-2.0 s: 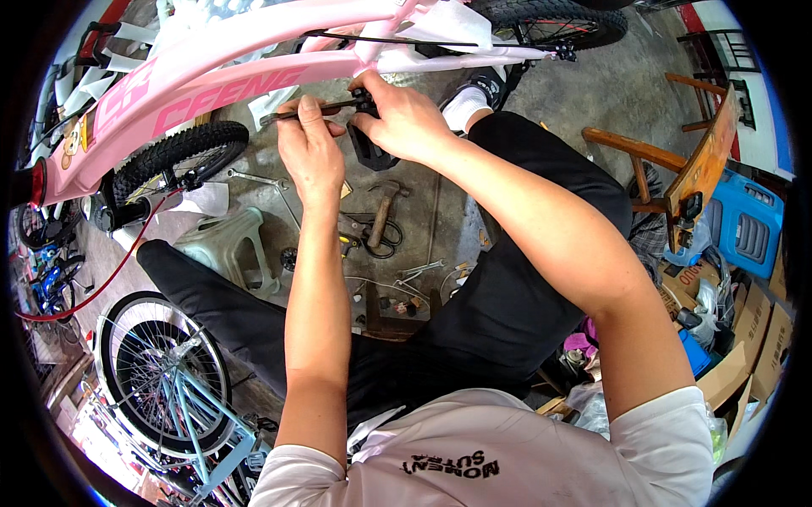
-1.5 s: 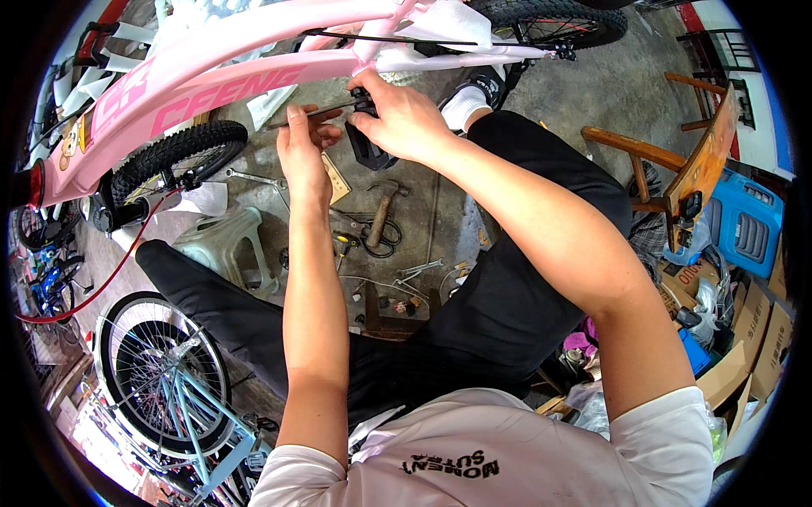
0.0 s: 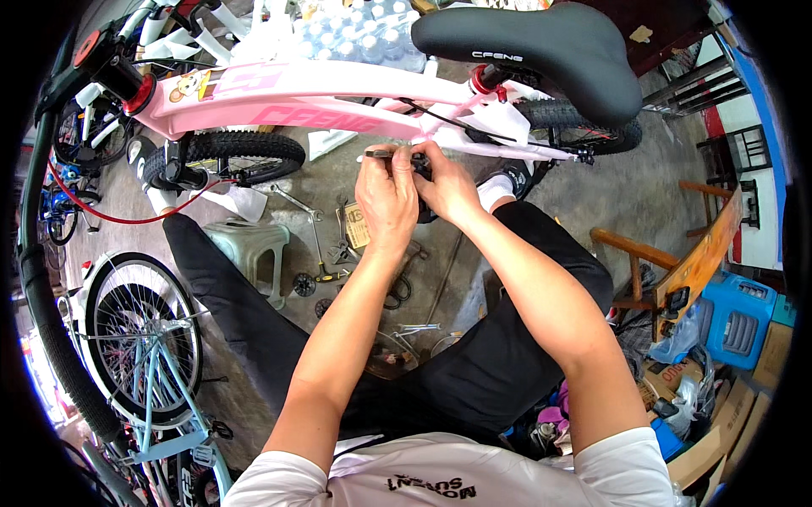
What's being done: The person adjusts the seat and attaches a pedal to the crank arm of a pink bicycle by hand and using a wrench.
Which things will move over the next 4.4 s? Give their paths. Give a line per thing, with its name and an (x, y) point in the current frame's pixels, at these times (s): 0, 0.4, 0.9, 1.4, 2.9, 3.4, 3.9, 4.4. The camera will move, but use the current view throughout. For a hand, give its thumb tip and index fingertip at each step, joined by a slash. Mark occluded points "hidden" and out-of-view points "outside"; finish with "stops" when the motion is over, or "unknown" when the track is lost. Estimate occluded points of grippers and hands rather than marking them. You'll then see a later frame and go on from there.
dark flat wrench: (386, 155) (385, 161) (375, 164) (402, 171) (375, 160) (399, 170) (362, 154) (392, 158)
left hand: (399, 150)/(395, 153) (398, 153)/(394, 158) (356, 151)/(375, 158) (388, 160)/(414, 162) (353, 148)/(376, 155) (381, 161)/(405, 160) (346, 141)/(357, 148) (384, 147)/(385, 152)

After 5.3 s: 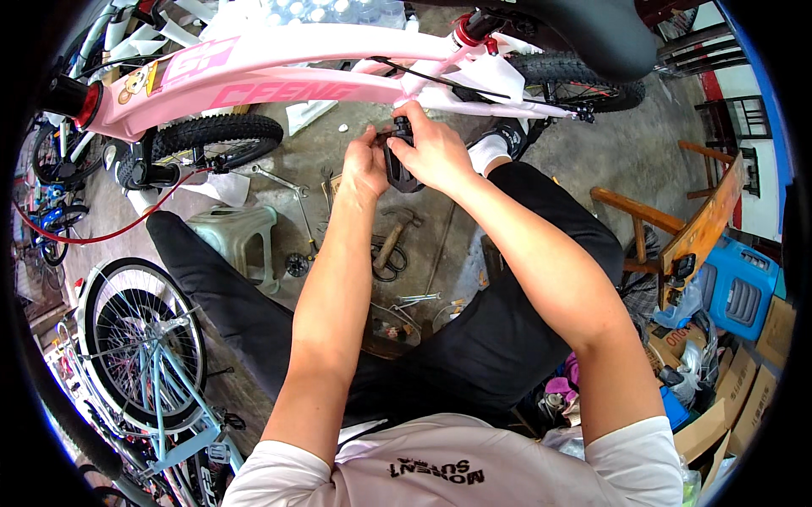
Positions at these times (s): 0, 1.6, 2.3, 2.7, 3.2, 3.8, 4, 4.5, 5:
dark flat wrench: (382, 136) hidden (367, 127) (367, 124) (369, 124) (365, 131) (364, 125) stops
black bicycle pedal: (400, 166) (421, 177) (397, 160) (398, 155) (406, 158) stops
left hand: (368, 128)/(389, 126) (436, 104)/(413, 101) (339, 119)/(362, 122) (344, 117)/(364, 122) (352, 113)/(373, 120) (347, 123)/(369, 129) (349, 117)/(371, 124) (344, 118)/(365, 125) (349, 110)/(371, 119)
right hand: (392, 142)/(403, 115) (400, 131)/(397, 115) (398, 138)/(402, 118) (419, 152)/(417, 157) (445, 174)/(470, 169) (460, 195)/(488, 177) (441, 155)/(471, 135) (438, 164)/(452, 160) (409, 238)/(404, 208)

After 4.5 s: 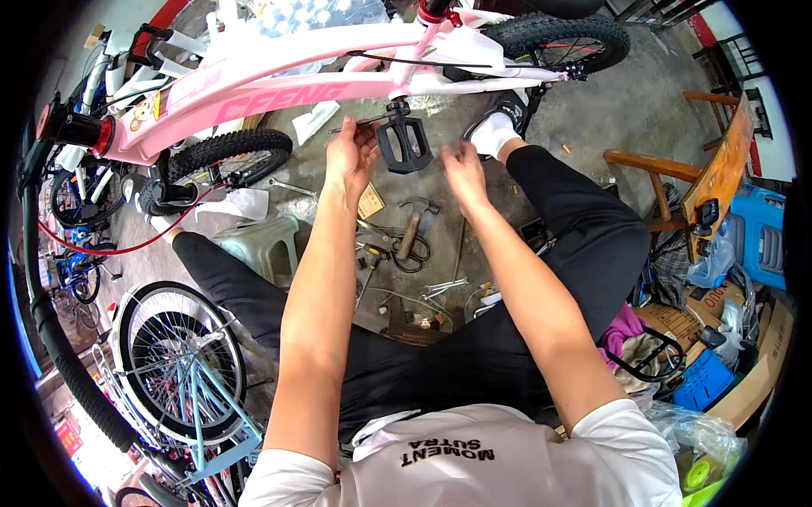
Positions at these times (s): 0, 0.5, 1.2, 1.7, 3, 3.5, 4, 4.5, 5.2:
dark flat wrench: (363, 122) (365, 121) (363, 123) (365, 121) (374, 123) (345, 108) (420, 82) (426, 81) (354, 104)
black bicycle pedal: (403, 144) (403, 144) (408, 143) (405, 139) (403, 142) (402, 141) (427, 145) (426, 150) (404, 143)
left hand: (345, 118)/(367, 122) (349, 109)/(371, 114) (347, 117)/(370, 123) (347, 116)/(370, 123) (354, 119)/(374, 121) (323, 95)/(338, 106) (424, 92)/(402, 92) (428, 91)/(406, 93) (366, 93)/(364, 109)
right hand: (444, 148)/(458, 143) (427, 224)/(418, 196) (407, 191)/(435, 143) (399, 203)/(403, 169) (412, 146)/(410, 153) (407, 145)/(410, 148) (405, 147)/(410, 149) (404, 149)/(410, 151) (395, 151)/(395, 151)

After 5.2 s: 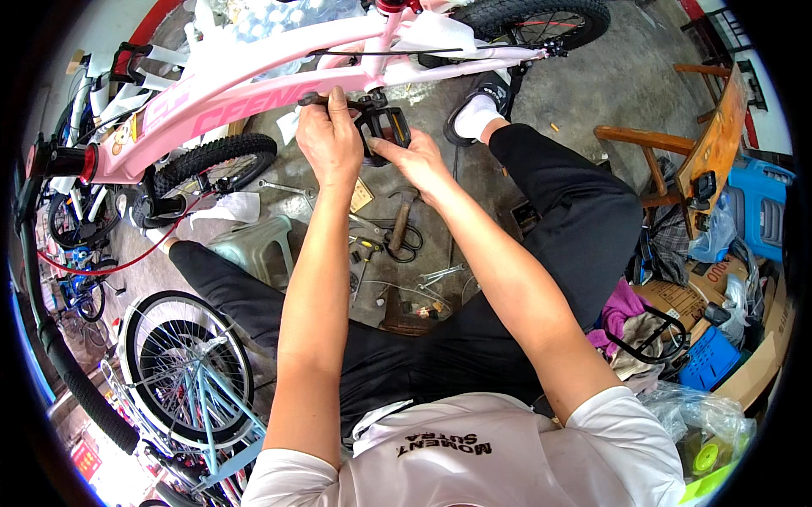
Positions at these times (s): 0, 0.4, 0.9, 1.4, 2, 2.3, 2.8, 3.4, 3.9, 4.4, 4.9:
dark flat wrench: (327, 100) (326, 112) (336, 116) (357, 120) (289, 89) (331, 106) (354, 120) (285, 106) (334, 116) (315, 125) (331, 114)
left hand: (337, 89)/(339, 104) (315, 101)/(333, 106) (309, 116)/(329, 113) (341, 122)/(362, 113) (289, 74)/(290, 89) (317, 97)/(322, 109) (339, 126)/(361, 120) (270, 96)/(281, 113) (315, 111)/(328, 111) (295, 121)/(308, 126) (321, 105)/(324, 111)
right hand: (373, 143)/(374, 143) (372, 142)/(373, 143) (371, 142)/(372, 142) (372, 142)/(375, 138) (370, 141)/(379, 139) (372, 142)/(375, 135) (371, 141)/(377, 134) (377, 142)/(387, 129) (378, 142)/(385, 129) stops

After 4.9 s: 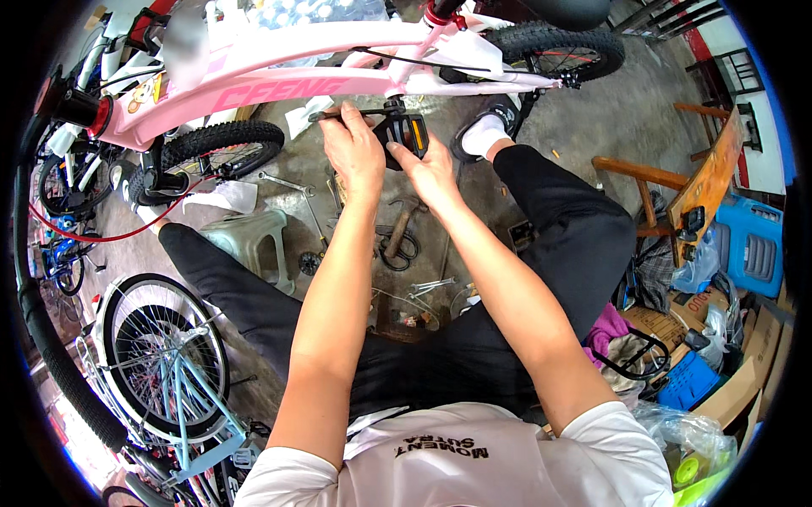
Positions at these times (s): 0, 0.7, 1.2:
dark flat wrench: (354, 113) (342, 129) (357, 110)
left hand: (347, 102)/(347, 109) (332, 124)/(345, 126) (372, 104)/(365, 111)

